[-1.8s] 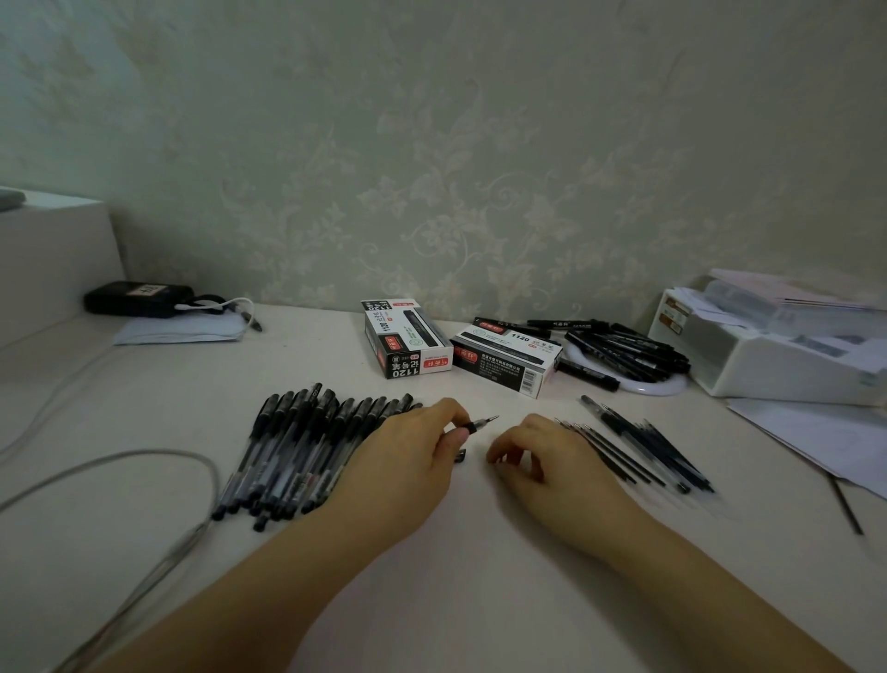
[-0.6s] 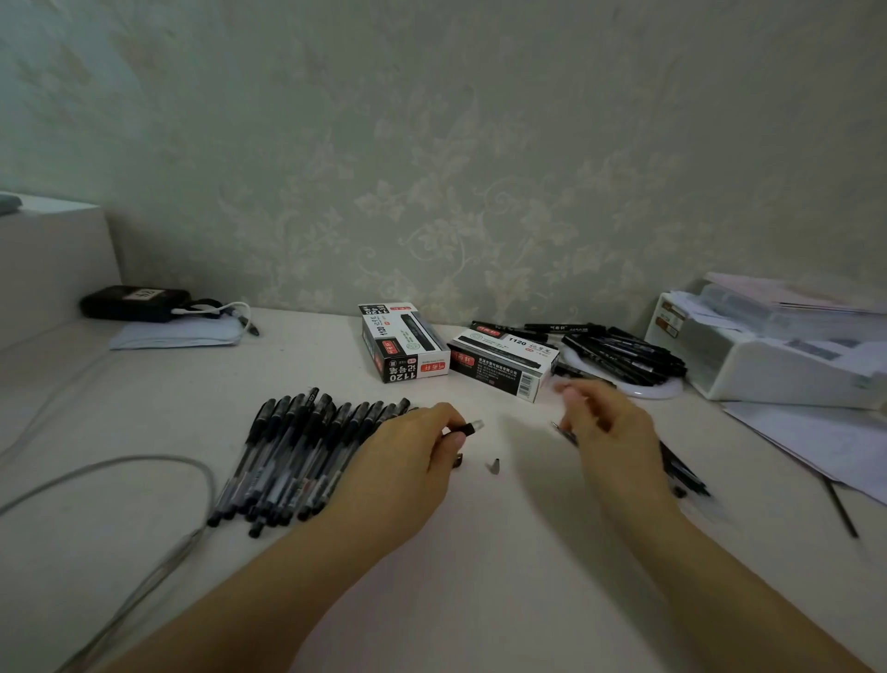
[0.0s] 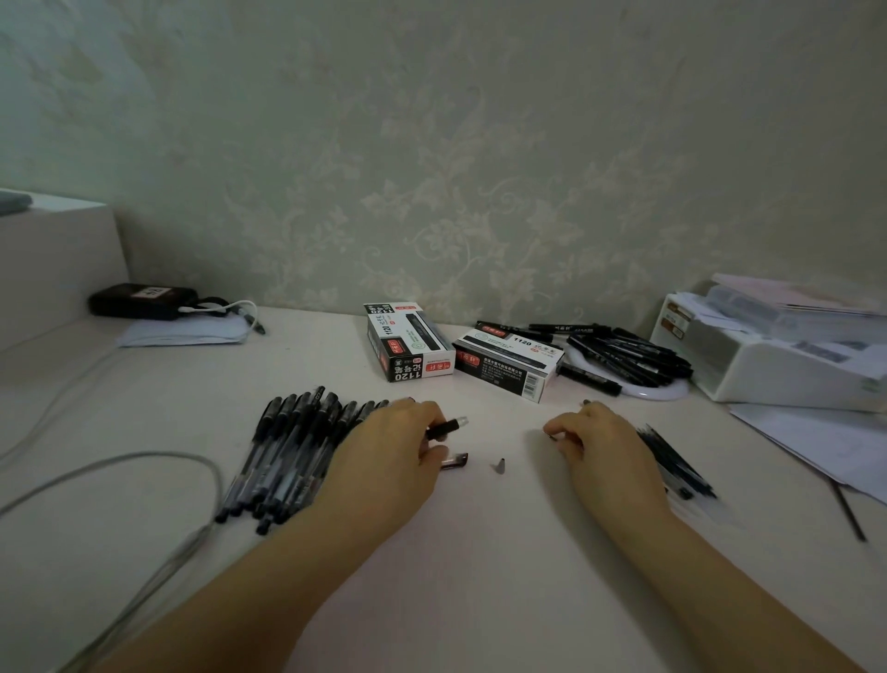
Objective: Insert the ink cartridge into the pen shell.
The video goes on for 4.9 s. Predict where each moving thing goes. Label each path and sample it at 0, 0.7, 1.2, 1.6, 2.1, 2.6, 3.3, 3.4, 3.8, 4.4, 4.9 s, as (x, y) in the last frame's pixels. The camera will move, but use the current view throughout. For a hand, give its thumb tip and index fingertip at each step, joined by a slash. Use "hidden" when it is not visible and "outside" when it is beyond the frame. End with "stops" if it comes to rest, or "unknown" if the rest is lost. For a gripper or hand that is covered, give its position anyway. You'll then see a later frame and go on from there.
clear pen barrel with black grip: (435, 433) (399, 430) (401, 430) (409, 436) (435, 424) (438, 432) (457, 435) (460, 437) (461, 442) stops
small silver pen tip cone: (500, 466) (500, 466) (500, 466) (500, 466) (500, 466) (500, 466) (500, 466) (500, 466) (500, 466) (501, 451) (501, 439)
thin black ink cartridge: hidden hidden hidden (420, 449) (529, 512) (579, 511) (549, 427) (545, 412) (544, 413) (491, 425) (491, 439)
left hand: (448, 430)/(446, 424) (406, 436)/(393, 445) (407, 435)/(394, 429) (411, 440)/(396, 449) (444, 425)/(436, 439) (454, 439)/(451, 447) (478, 434)/(492, 419) (480, 437)/(495, 420) (485, 438)/(501, 424) (479, 439)/(491, 422) (483, 444)/(499, 434)
right hand: (565, 431)/(545, 423) (521, 436)/(507, 423) (517, 440)/(503, 429) (518, 435)/(503, 426) (479, 447)/(482, 447) (549, 478)/(594, 489) (547, 407)/(529, 410) (548, 400)/(531, 400) (563, 400)/(556, 392) (494, 460)/(502, 438) (502, 430)/(500, 427)

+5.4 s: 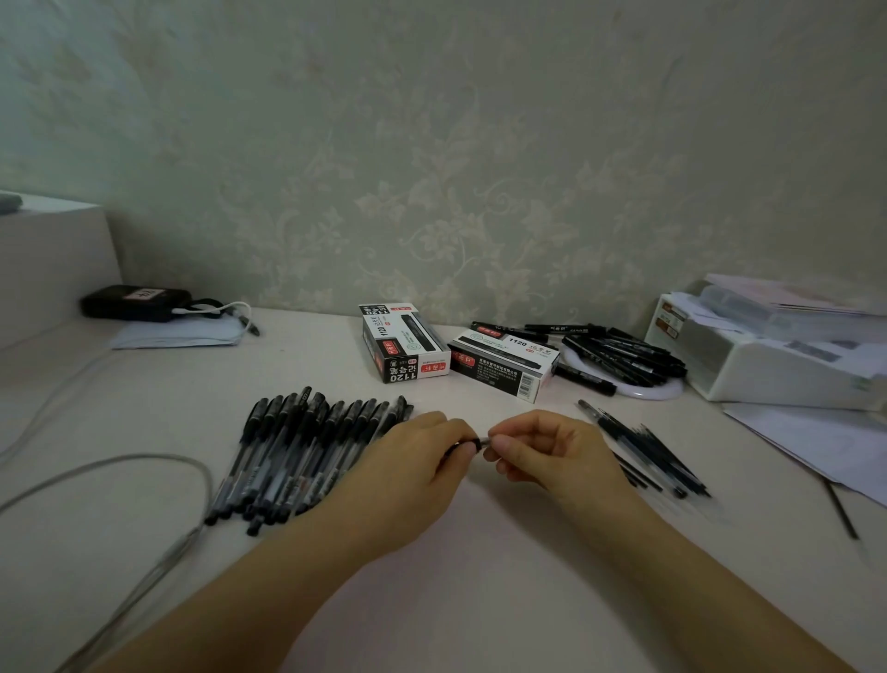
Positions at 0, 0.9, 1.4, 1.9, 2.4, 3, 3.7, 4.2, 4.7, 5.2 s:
clear pen barrel with black grip: (459, 445) (459, 451) (458, 448) (459, 450) (448, 434) (430, 434) (465, 443) (481, 428) (394, 396) (365, 418)
clear pen cap with black clip: (451, 462) (451, 462) (451, 462) (451, 462) (451, 462) (483, 436) (513, 426) (514, 412) (426, 383) (381, 408)
small silver pen tip cone: (485, 443) (488, 451) (486, 447) (488, 450) (484, 427) (468, 423) hidden hidden hidden hidden
left hand: (475, 443)/(483, 448) (479, 448)/(488, 443) (477, 446)/(485, 443) (479, 448)/(488, 441) (469, 430)/(477, 419) (451, 427)/(457, 415) (472, 444)/(476, 450) (482, 429)/(483, 446) (395, 388)/(389, 389) (358, 416)/(350, 409)
right hand: (493, 443)/(488, 436) (489, 427)/(484, 460) (484, 434)/(482, 452) (485, 437)/(488, 459) (507, 412)/(488, 444) (487, 439)/(479, 441) (494, 423)/(486, 429) (500, 398)/(495, 423) (485, 417)/(485, 423) (587, 409)/(584, 406)

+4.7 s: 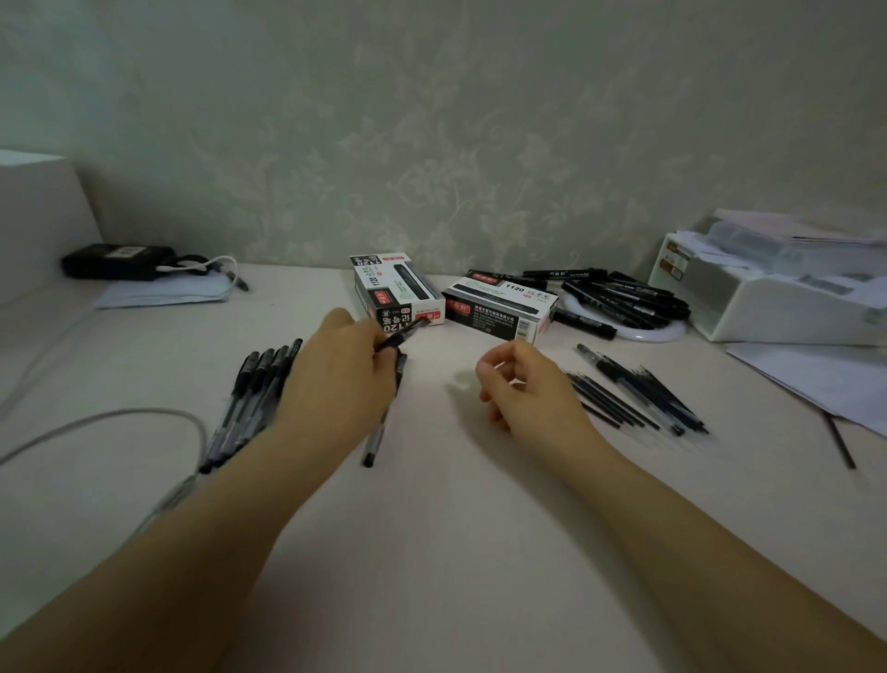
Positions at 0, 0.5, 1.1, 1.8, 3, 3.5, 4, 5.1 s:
clear pen barrel with black grip: (385, 344) (357, 367) hidden hidden hidden hidden hidden hidden
clear pen cap with black clip: (414, 326) (371, 355) hidden hidden hidden hidden hidden hidden
clear pen barrel with black grip: (636, 393) (625, 385) (615, 378) (457, 396) (433, 368) (447, 377) (466, 373) (465, 368)
clear pen cap with black clip: (588, 354) (587, 357) (586, 360) (485, 327) (506, 387) stops
small silver pen tip cone: hidden hidden hidden hidden (461, 347) (482, 363) stops
left hand: (386, 335)/(380, 337) (350, 365)/(342, 359) (432, 370)/(432, 366) (478, 374)/(487, 351) (452, 371)/(434, 370) (464, 378)/(457, 378) (458, 366)/(464, 389) (460, 363)/(468, 387)
right hand: (479, 362)/(479, 368) (585, 351)/(582, 348) (607, 369)/(613, 367) (476, 353)/(473, 338) (496, 388)/(483, 382) (489, 342)/(482, 353) (480, 366)/(475, 343) (485, 354)/(474, 352)

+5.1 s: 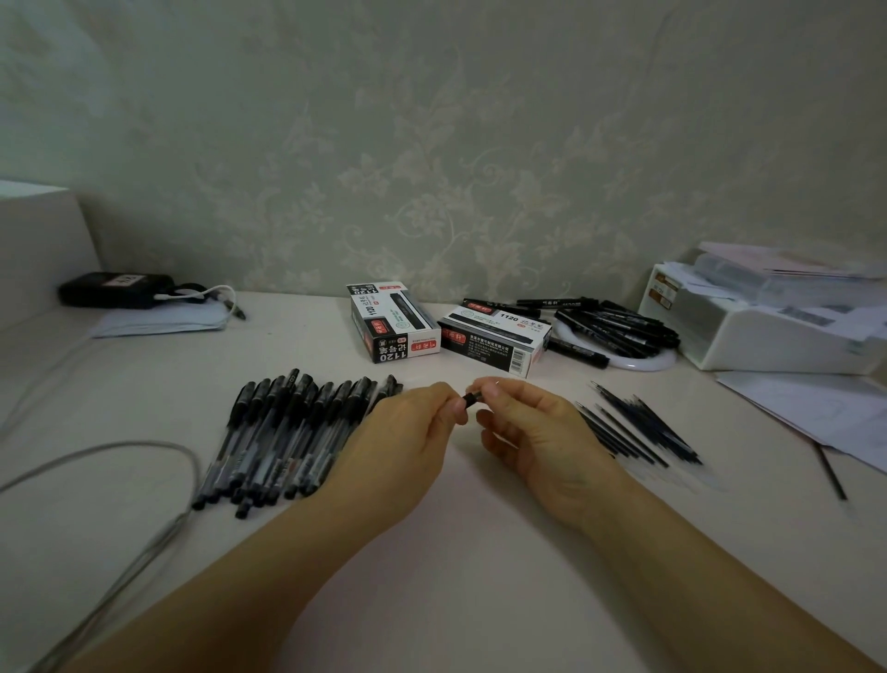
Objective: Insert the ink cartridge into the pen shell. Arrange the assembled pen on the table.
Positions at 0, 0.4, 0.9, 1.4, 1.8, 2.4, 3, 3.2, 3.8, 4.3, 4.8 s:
clear pen barrel with black grip: (462, 402) (457, 403) (458, 402) (464, 408) (458, 401) (433, 392) (321, 381) (318, 381) (327, 390) (311, 379) (308, 392)
small silver pen tip cone: (482, 393) (479, 412) (476, 434) (474, 442) stops
thin black ink cartridge: hidden (480, 389) (480, 388) (495, 392) (519, 372) (543, 417) (552, 424) stops
bunch of black capped gel pens: hidden hidden hidden hidden (356, 400) (356, 400) (356, 400) (359, 409) (381, 423) (380, 432) (382, 430)
left hand: (457, 396)/(465, 419) (448, 396)/(458, 421) (448, 394)/(459, 420) (456, 400)/(464, 422) (449, 393)/(455, 416) (422, 382)/(431, 404) (332, 394)/(322, 395) (340, 397)/(324, 395) (335, 416)/(334, 406) (317, 396)/(319, 392) (320, 423)/(315, 408)
right hand: (482, 387)/(470, 384) (478, 428)/(466, 419) (465, 439)/(463, 417) (513, 374)/(494, 378) (539, 358)/(526, 352) (543, 408)/(526, 402) (450, 410)/(443, 382) (356, 478)/(342, 408) (366, 457)/(358, 440) (428, 395)/(402, 386) (400, 452)/(381, 407)

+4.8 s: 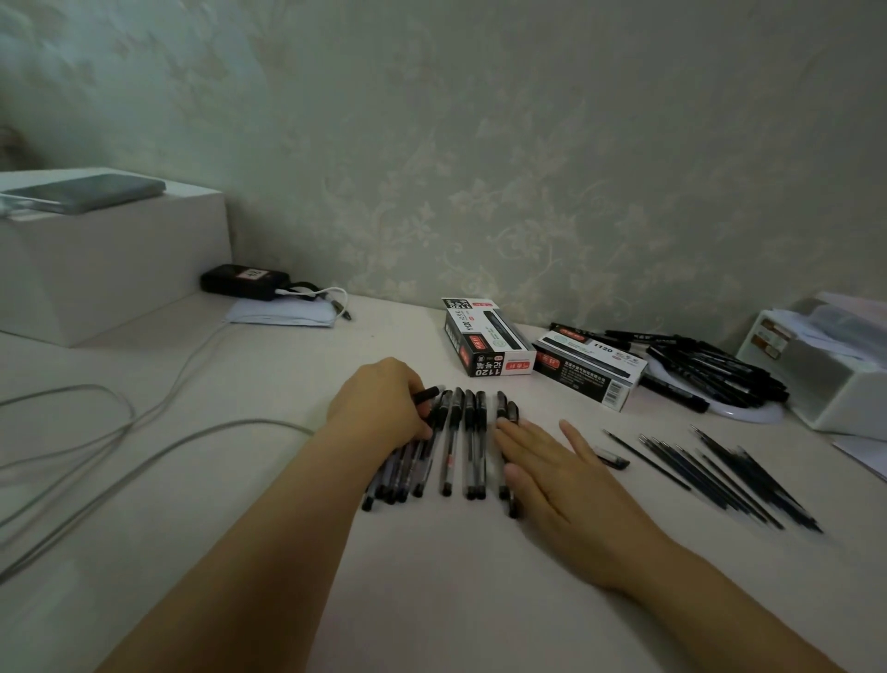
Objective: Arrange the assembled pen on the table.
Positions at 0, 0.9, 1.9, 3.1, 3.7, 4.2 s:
clear pen barrel with black grip: (421, 397) (403, 386) (427, 362) (564, 424) stops
thin black ink cartridge: hidden hidden (444, 420) (628, 398) (636, 394) (640, 396)
bunch of black capped gel pens: (491, 444) (500, 441) (516, 468) stops
left hand: (429, 428)/(426, 413) (408, 417)/(406, 401) (456, 349)/(440, 392) (573, 427)/(595, 418) (568, 430)/(588, 426) (574, 427)/(596, 412)
right hand: (516, 468)/(488, 421) (498, 461)/(467, 429) (473, 392)/(456, 398) (635, 391)/(616, 400) (644, 388)/(625, 396) (648, 387)/(621, 392)

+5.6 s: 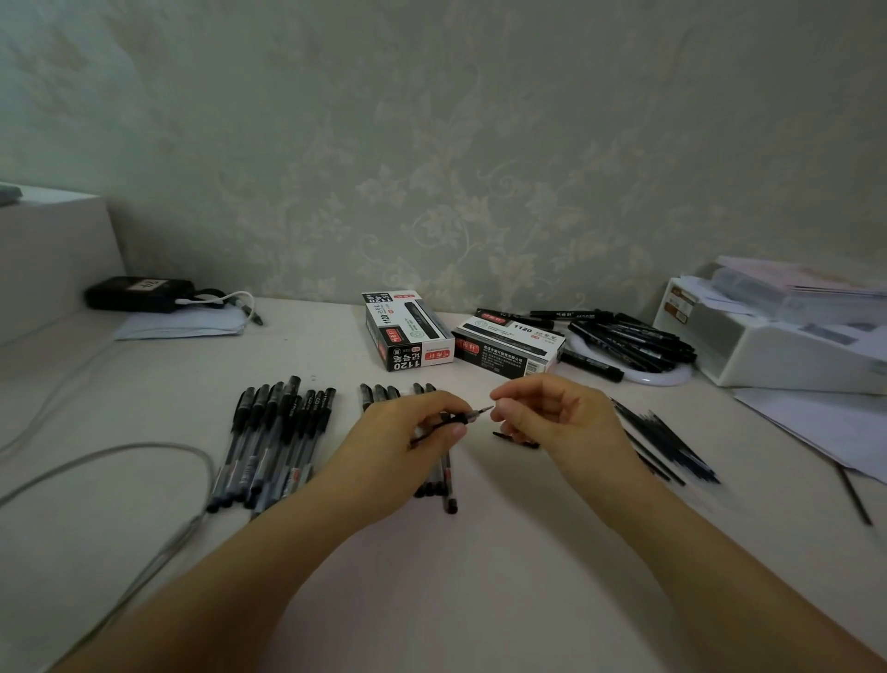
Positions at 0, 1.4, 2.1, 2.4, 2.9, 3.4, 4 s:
clear pen cap with black clip: (517, 440) hidden (522, 439) (522, 411) (494, 414) (492, 429) (493, 414)
small silver pen tip cone: (498, 407) (482, 427) (472, 411) (468, 412) (471, 420) hidden hidden
left hand: (464, 420)/(480, 412) (472, 428)/(484, 417) (455, 410)/(466, 397) (450, 413)/(461, 398) (460, 419)/(473, 410) (468, 423)/(477, 427) (467, 413)/(467, 432)
right hand: (498, 407)/(492, 396) (480, 413)/(480, 436) (499, 426)/(505, 408) (506, 409)/(504, 416) (478, 427)/(477, 410) (471, 435)/(472, 423) (472, 425)/(471, 409)

